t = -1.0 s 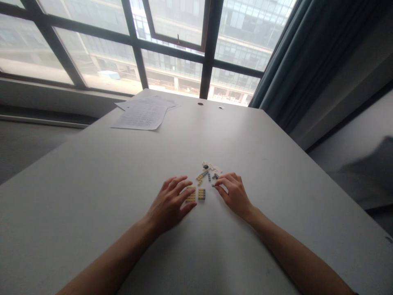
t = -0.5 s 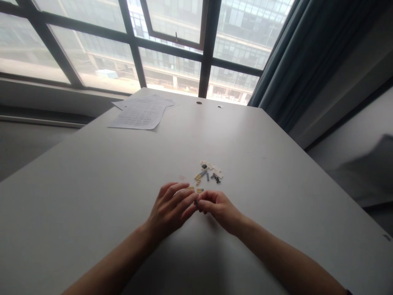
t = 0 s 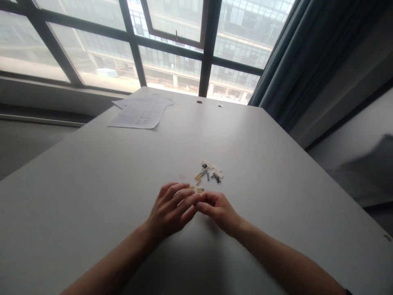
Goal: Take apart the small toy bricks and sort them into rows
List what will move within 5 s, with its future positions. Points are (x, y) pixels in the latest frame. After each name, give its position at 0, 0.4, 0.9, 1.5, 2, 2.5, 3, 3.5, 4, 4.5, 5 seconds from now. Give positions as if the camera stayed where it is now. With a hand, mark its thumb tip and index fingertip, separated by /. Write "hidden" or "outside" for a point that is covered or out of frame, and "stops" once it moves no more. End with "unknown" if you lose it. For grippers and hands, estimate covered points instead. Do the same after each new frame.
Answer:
group of tan and gray bricks: (200, 190) (200, 190) (200, 190) (200, 190) (204, 194) (214, 195) (217, 198) stops
short gray brick: (199, 198) (201, 196) (203, 194) (203, 194) (206, 194) (217, 194) stops
short tan brick: (198, 176) (198, 176) (198, 176) (198, 176) (198, 176) (198, 176) (198, 176) (197, 175) (211, 186) stops
left hand: (195, 204)/(200, 198) (195, 205)/(199, 199) (187, 192)/(189, 187) (190, 195)/(193, 191) (194, 205)/(195, 203) (193, 205)/(194, 204) (193, 179)/(194, 173) (196, 174)/(196, 174) (208, 187)/(209, 189) (210, 190)/(208, 184) (211, 191)/(212, 192)
right hand: (196, 206)/(196, 206) (196, 205)/(199, 206) (216, 186)/(214, 187) (203, 196)/(204, 183) (202, 199)/(200, 189) (214, 199)/(211, 189) (211, 197)/(212, 182) (214, 193)/(212, 183) (214, 186)/(210, 187) (214, 189)/(212, 192) (216, 188)/(217, 181)

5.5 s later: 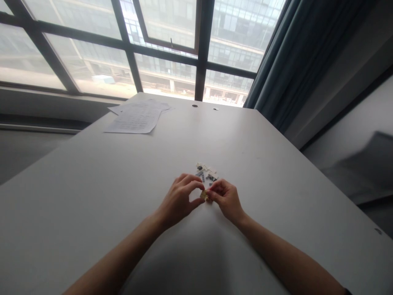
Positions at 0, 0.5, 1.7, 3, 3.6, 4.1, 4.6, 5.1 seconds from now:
short tan brick: (204, 195) (195, 197) stops
short tan brick: (194, 184) (194, 184) hidden (198, 195) stops
left hand: (205, 197)/(204, 191) (195, 200)/(195, 195) (186, 181)/(185, 179) (195, 197)/(197, 194) (196, 199)/(198, 190) (195, 197)/(198, 189) (193, 192)/(194, 185) (179, 175)/(180, 175)
right hand: (207, 192)/(211, 191) (211, 186)/(212, 185) (197, 175)/(196, 173) (199, 198)/(198, 194) (211, 204)/(210, 188) (210, 201)/(208, 190) (211, 194)/(211, 183) (205, 183)/(203, 174)

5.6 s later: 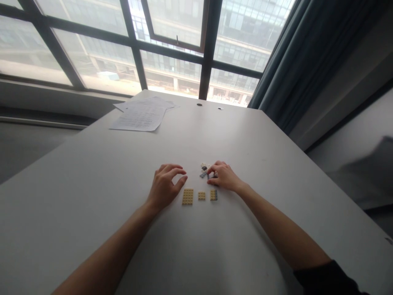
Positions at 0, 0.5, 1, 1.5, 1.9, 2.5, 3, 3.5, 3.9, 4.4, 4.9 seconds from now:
narrow white brick: hidden hidden hidden hidden hidden hidden (207, 169) (225, 191) (223, 192) (225, 194) hidden
long gray brick: (203, 175) (203, 175) (203, 175) (203, 175) (203, 175) (203, 175) (203, 175) (203, 175) (202, 175) (209, 174) (224, 191)
left hand: (185, 175)/(185, 175) (186, 176)/(186, 175) (189, 179)/(189, 179) (190, 180)/(190, 179) (198, 177)/(198, 174) (200, 179)/(201, 176) (203, 171)/(205, 171) (206, 177)/(206, 177) (200, 178)/(202, 175) (207, 176)/(206, 177) (222, 194)/(222, 195)
right hand: (208, 182)/(207, 175) (216, 174)/(215, 168) (217, 184)/(216, 181) (212, 181)/(211, 177) (215, 171)/(214, 168) (209, 168)/(208, 167) (208, 169)/(206, 169) (222, 187)/(221, 185) (223, 190)/(220, 190) (230, 182)/(228, 181) (227, 187)/(228, 190)

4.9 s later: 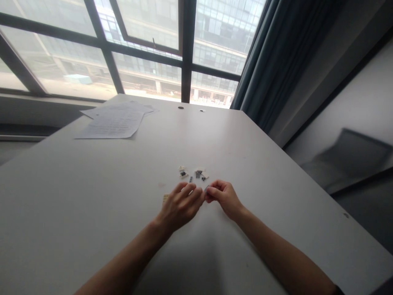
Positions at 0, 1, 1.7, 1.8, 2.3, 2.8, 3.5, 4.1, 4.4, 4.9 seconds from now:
left hand: (202, 196)/(203, 197) (206, 211)/(208, 197) (207, 211)/(209, 197) (207, 210)/(209, 197) (192, 185)/(193, 176) (155, 167)/(155, 167) (156, 168)/(157, 168) (198, 198)/(201, 188) (209, 214)/(211, 197) (209, 215)/(211, 200)
right hand: (207, 188)/(209, 191) (211, 200)/(210, 193) (210, 200)/(208, 192) (210, 199)/(208, 192) (209, 199)/(208, 191) (213, 195)/(209, 186) (213, 197)/(208, 194) stops

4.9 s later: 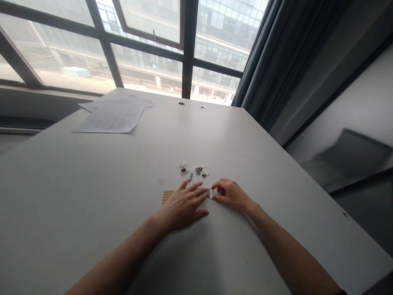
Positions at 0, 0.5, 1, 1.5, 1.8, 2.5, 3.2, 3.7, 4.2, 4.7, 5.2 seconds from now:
long gray brick: (191, 176) (191, 176) (191, 176) (191, 174) (193, 165) (205, 192) stops
left hand: (208, 212)/(210, 197) (208, 212)/(210, 197) (188, 182)/(191, 174) (189, 179)/(193, 174) (191, 164)/(198, 165) (206, 196)/(204, 190) (206, 197)/(205, 190) (206, 196)/(205, 190) (185, 163)/(182, 160) (166, 164)/(167, 163) (166, 164)/(168, 165)
right hand: (214, 197)/(212, 191) (213, 196)/(211, 191) (215, 187)/(214, 182) (216, 187)/(214, 183) (216, 186)/(214, 183) (213, 197)/(211, 188) (212, 196)/(209, 191) (212, 196)/(209, 191) (216, 186)/(212, 180) (209, 175)/(202, 170) (209, 176)/(206, 171)

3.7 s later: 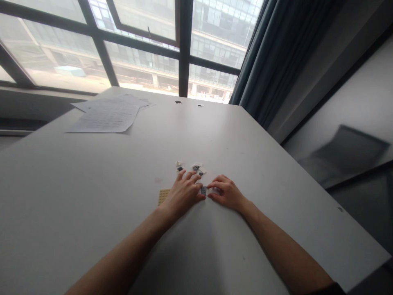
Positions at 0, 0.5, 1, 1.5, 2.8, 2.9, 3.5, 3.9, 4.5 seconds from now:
flat white plate: hidden hidden (178, 164) (178, 164) (173, 155) (172, 155) (175, 156) (205, 192) (212, 212)
flat white plate: hidden hidden (197, 164) (197, 164) (197, 164) (196, 165) (203, 158) (213, 175) (217, 206)
left hand: (203, 194)/(202, 189) (180, 162)/(178, 159) (161, 163)/(163, 162) (162, 164)/(164, 164) (172, 156)/(169, 156) (170, 156)/(168, 155) (173, 157)/(170, 158) (202, 192)/(202, 196) (207, 231)/(209, 224)
right hand: (209, 195)/(206, 189) (213, 185)/(209, 178) (206, 173)/(199, 168) (206, 174)/(203, 170) (208, 164)/(194, 162) (205, 165)/(193, 166) (203, 162)/(198, 159) (215, 179)/(209, 174) (222, 216)/(214, 210)

